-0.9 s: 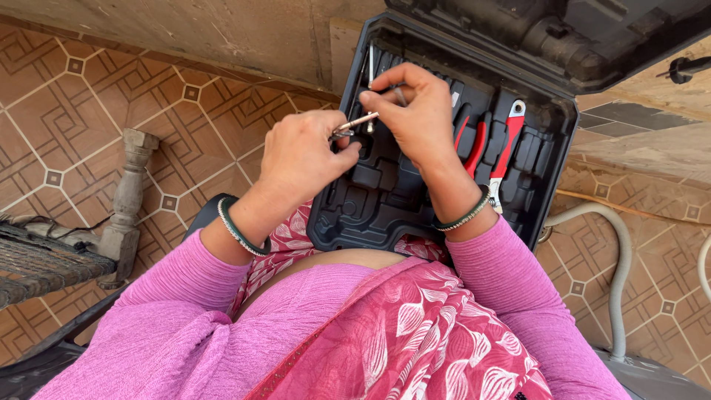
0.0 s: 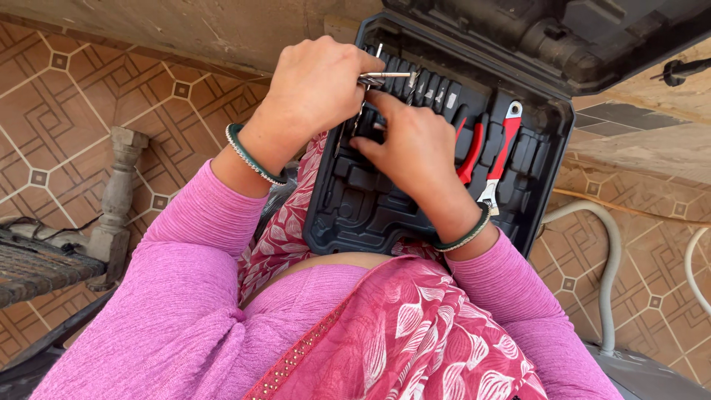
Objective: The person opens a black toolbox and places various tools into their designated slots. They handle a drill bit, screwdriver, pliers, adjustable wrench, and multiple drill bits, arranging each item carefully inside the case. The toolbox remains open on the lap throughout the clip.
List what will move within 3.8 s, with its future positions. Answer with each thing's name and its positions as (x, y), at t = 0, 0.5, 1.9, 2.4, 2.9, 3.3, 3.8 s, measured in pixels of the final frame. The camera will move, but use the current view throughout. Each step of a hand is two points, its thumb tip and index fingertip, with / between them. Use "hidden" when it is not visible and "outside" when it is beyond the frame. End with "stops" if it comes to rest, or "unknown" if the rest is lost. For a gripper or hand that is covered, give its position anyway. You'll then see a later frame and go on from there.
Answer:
gold twist drill bit: hidden hidden (443, 137) (477, 103) (435, 90) (430, 82) (426, 85)
bunch of metal drill bits: (371, 79) (367, 74) (432, 153) (440, 148) (419, 125) (416, 133) (414, 137)
left hand: (354, 82)/(379, 68) (358, 83)/(372, 60) (437, 125)/(455, 142) (451, 158)/(453, 150) (414, 131)/(416, 123) (410, 138)/(422, 120) (411, 142)/(415, 125)
right hand: (356, 141)/(368, 97) (351, 151)/(369, 118) (459, 114)/(459, 116) (501, 84)/(491, 93) (439, 70)/(449, 59) (433, 77)/(444, 53) (425, 102)/(436, 69)

